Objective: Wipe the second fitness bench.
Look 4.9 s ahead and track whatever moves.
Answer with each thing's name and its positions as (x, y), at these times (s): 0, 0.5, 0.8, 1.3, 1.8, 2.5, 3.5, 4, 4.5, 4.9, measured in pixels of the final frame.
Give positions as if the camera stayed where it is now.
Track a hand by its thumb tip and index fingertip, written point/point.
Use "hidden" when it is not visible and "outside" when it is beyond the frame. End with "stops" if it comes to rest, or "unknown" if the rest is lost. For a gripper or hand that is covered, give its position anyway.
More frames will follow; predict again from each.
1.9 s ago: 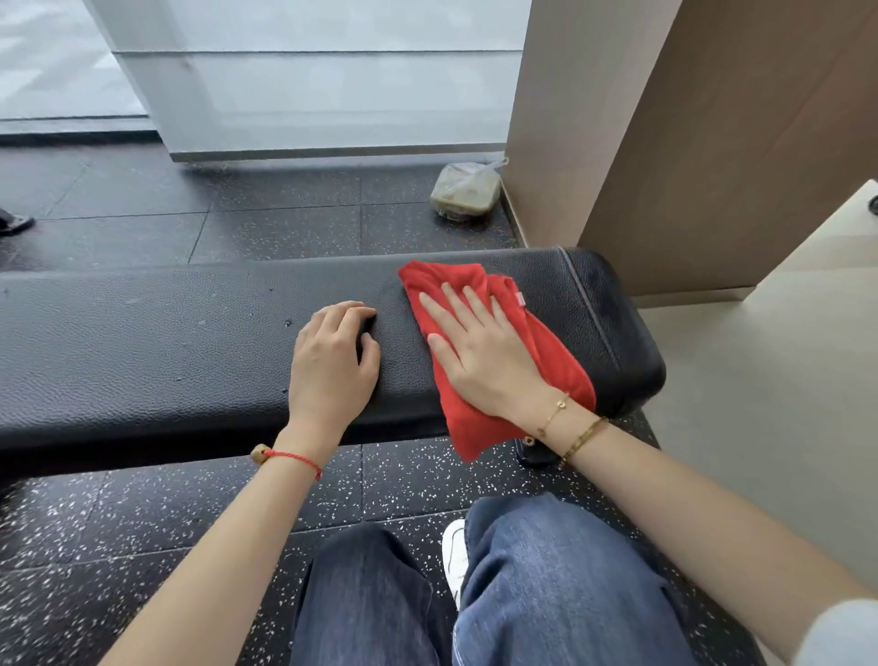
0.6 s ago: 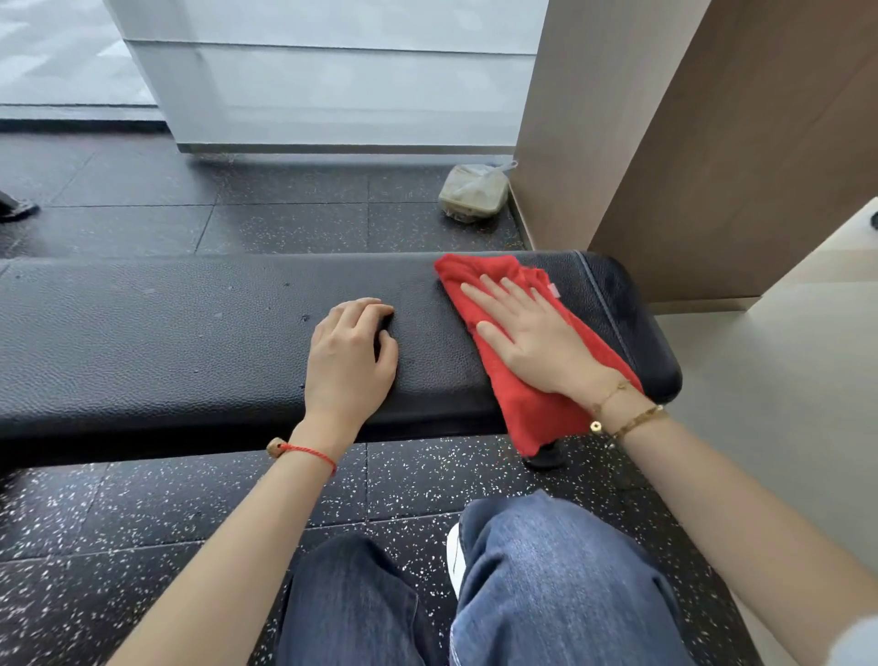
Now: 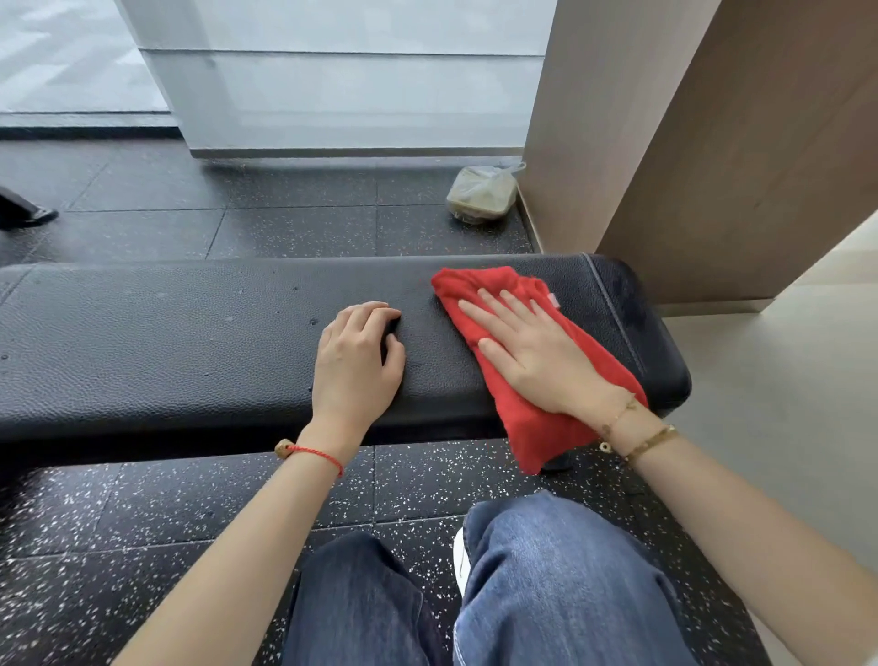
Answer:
red cleaning cloth: (535, 361) (529, 342) (612, 340) (588, 362) (470, 341) (439, 305) (347, 353) (328, 331) (367, 308) (408, 353)
left hand: (388, 340)/(392, 320) (390, 339)/(393, 320) (388, 339)/(392, 320) (390, 340)/(392, 321) (388, 339)/(391, 320) (262, 315)/(265, 292) (206, 350)/(205, 327) stops
right hand: (483, 342)/(465, 304) (474, 320)/(463, 281) (571, 314)/(568, 277) (538, 339)/(533, 296) (412, 315)/(399, 277) (374, 288)/(360, 252) (278, 353)/(264, 311) (255, 319)/(244, 279) (298, 289)/(293, 254) (345, 345)/(326, 307)

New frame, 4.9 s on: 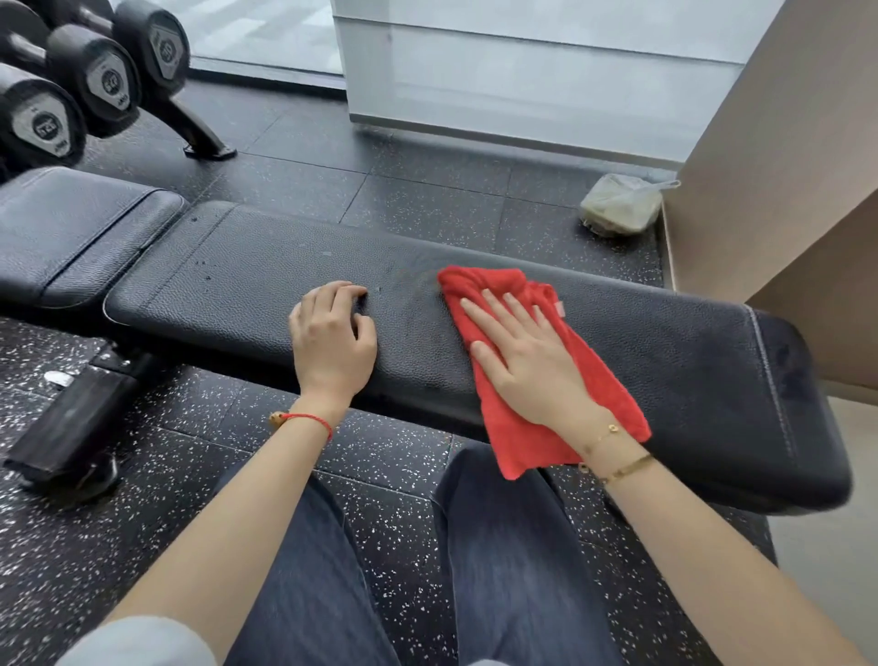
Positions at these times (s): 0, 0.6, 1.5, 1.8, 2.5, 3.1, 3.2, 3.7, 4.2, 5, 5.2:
red cleaning cloth: (535, 368) (512, 373) (513, 356) (450, 352) (489, 350) (499, 343) (511, 363) (593, 339) (669, 356) (761, 389) (767, 426)
left hand: (356, 318)/(359, 293) (358, 318)/(358, 295) (357, 319)/(358, 294) (358, 321)/(360, 295) (359, 319)/(360, 295) (359, 319)/(360, 295) (359, 320)/(361, 290) (488, 332)/(489, 306) stops
right hand: (478, 345)/(468, 304) (451, 353)/(441, 310) (458, 330)/(456, 288) (391, 333)/(390, 290) (433, 328)/(428, 286) (446, 312)/(444, 273) (454, 340)/(450, 297) (544, 301)/(550, 263) (628, 306)/(638, 272) (721, 339)/(732, 305) (713, 387)/(722, 343)

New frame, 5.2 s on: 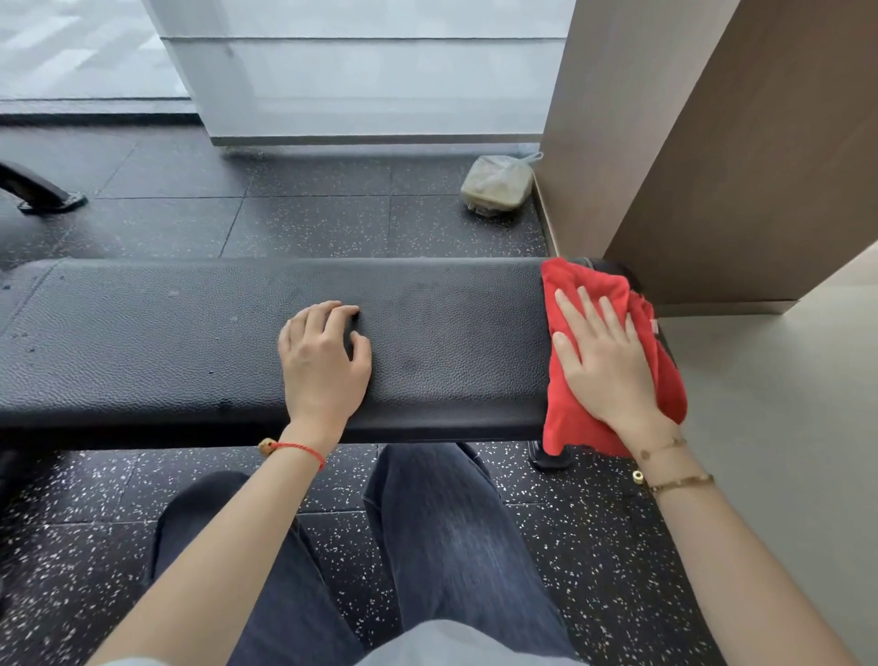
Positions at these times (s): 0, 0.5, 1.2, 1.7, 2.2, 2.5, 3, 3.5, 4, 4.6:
red cleaning cloth: (609, 357) (495, 332) (326, 335) (271, 315) (285, 330) (227, 336) (226, 315) (266, 302) (313, 306) (287, 348)
left hand: (351, 336)/(348, 314) (351, 336)/(347, 316) (119, 356)/(120, 326) stops
right hand: (561, 334)/(562, 293) (436, 316)/(431, 274) (256, 324)/(246, 286) (200, 299)/(197, 263) (216, 311)/(207, 275) (153, 331)/(135, 295) (149, 308)/(137, 273) (193, 287)/(186, 253) (247, 292)/(237, 258) (222, 341)/(211, 300)

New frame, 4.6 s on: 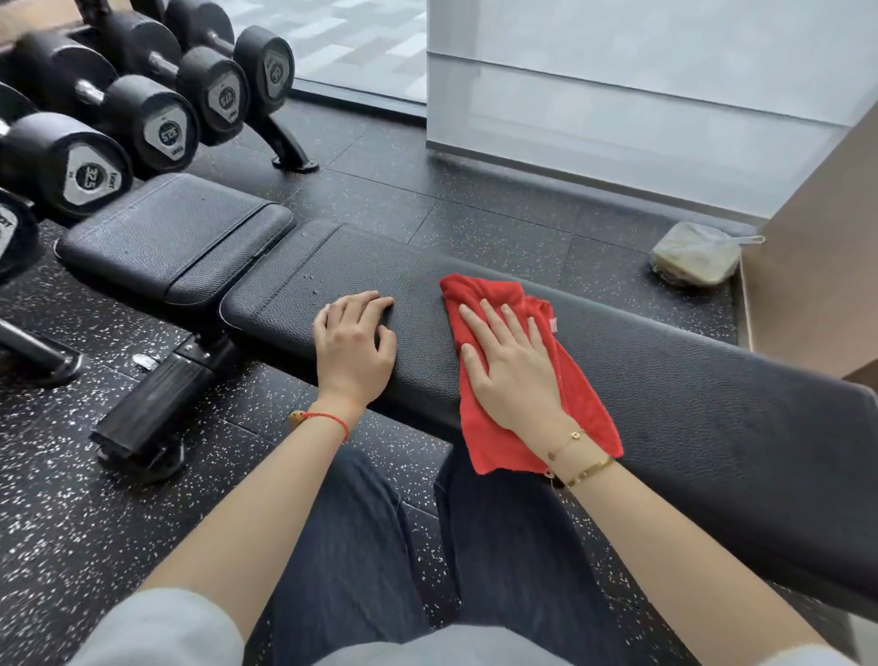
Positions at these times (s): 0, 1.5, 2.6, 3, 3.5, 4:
red cleaning cloth: (521, 375) (506, 344) (663, 399) (750, 459) (820, 496) (857, 494)
left hand: (382, 327)/(385, 304) (383, 328)/(388, 304) (454, 338)/(463, 314) (565, 361)/(564, 331) (561, 361)/(558, 336) (561, 360)/(558, 336)
right hand: (470, 348)/(469, 308) (450, 317)/(451, 279) (611, 355)/(621, 315) (691, 413)/(698, 366) (764, 447)/(782, 402) (797, 432)/(827, 394)

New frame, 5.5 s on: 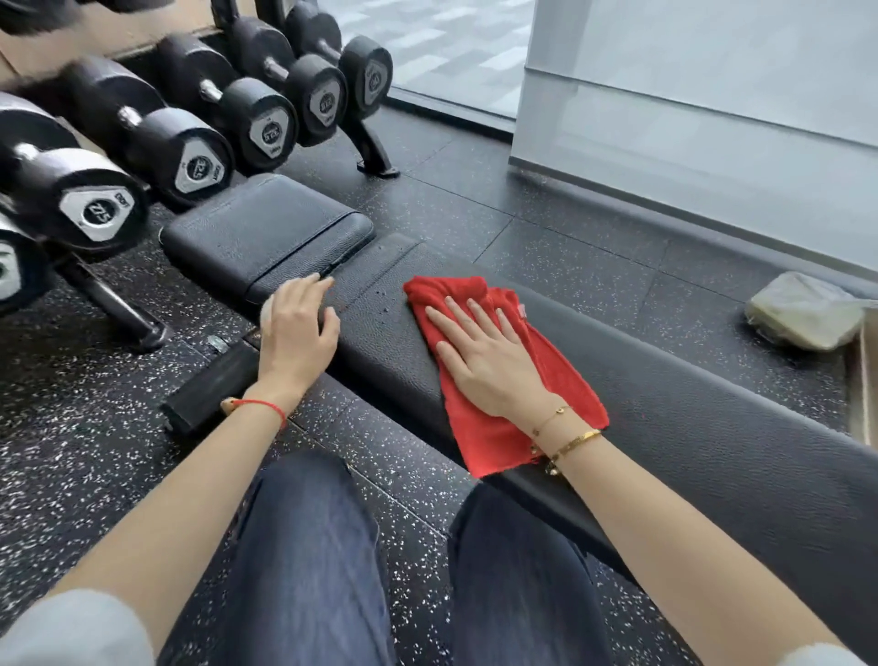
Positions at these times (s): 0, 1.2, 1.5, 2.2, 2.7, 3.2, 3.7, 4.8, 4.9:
red cleaning cloth: (499, 371) (431, 282) (439, 324) (523, 359) (473, 372) (425, 323) (433, 295) (425, 349) (451, 369)
left hand: (327, 311)/(326, 282) (342, 306)/(347, 280) stops
right hand: (441, 342)/(432, 306) (387, 251)/(385, 229) (389, 307)/(378, 275) (472, 329)/(466, 292) (421, 353)/(404, 318) (374, 302)/(364, 270) (386, 268)/(378, 242) (366, 329)/(363, 291) (391, 348)/(386, 307)

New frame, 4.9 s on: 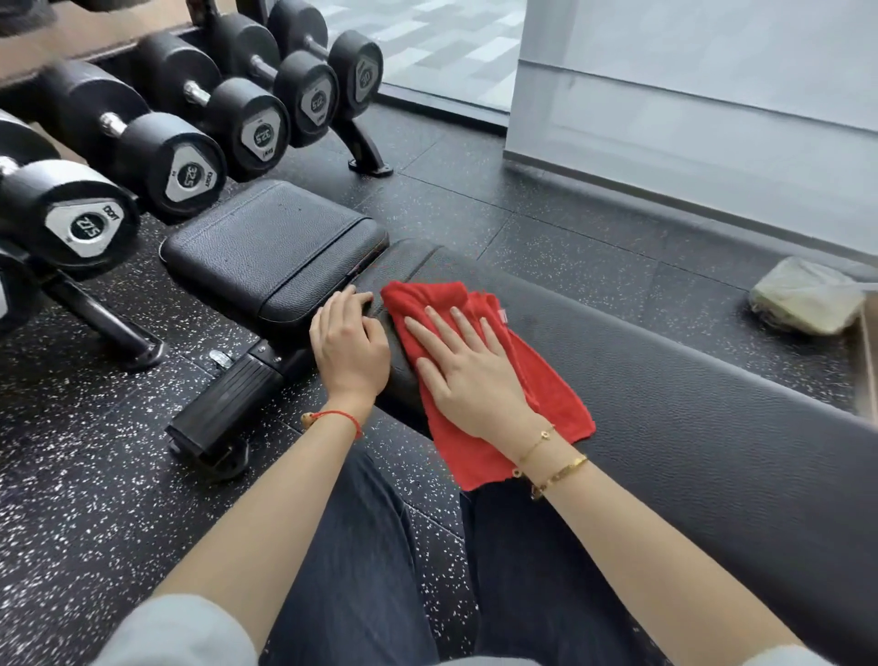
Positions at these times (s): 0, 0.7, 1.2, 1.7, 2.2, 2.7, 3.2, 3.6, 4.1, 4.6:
red cleaning cloth: (484, 380) (627, 440) (630, 441) (541, 332) (485, 331) (330, 308) (317, 294) (334, 288) (276, 244) (302, 219)
left hand: (362, 321)/(366, 298) (398, 321)/(401, 294) (454, 332)/(454, 308) (445, 332)/(444, 300) (377, 317)/(372, 281) (177, 279)/(168, 246) (188, 277)/(193, 245) (192, 276)/(196, 246) (193, 269)/(198, 242) (198, 266)/(198, 241)
right hand: (421, 362)/(412, 319) (566, 404)/(557, 358) (560, 416)/(543, 369) (484, 313)/(473, 276) (423, 316)/(408, 278) (271, 300)/(247, 273) (264, 280)/(252, 250) (284, 264)/(280, 234) (222, 230)/(210, 205) (248, 204)/(240, 182)

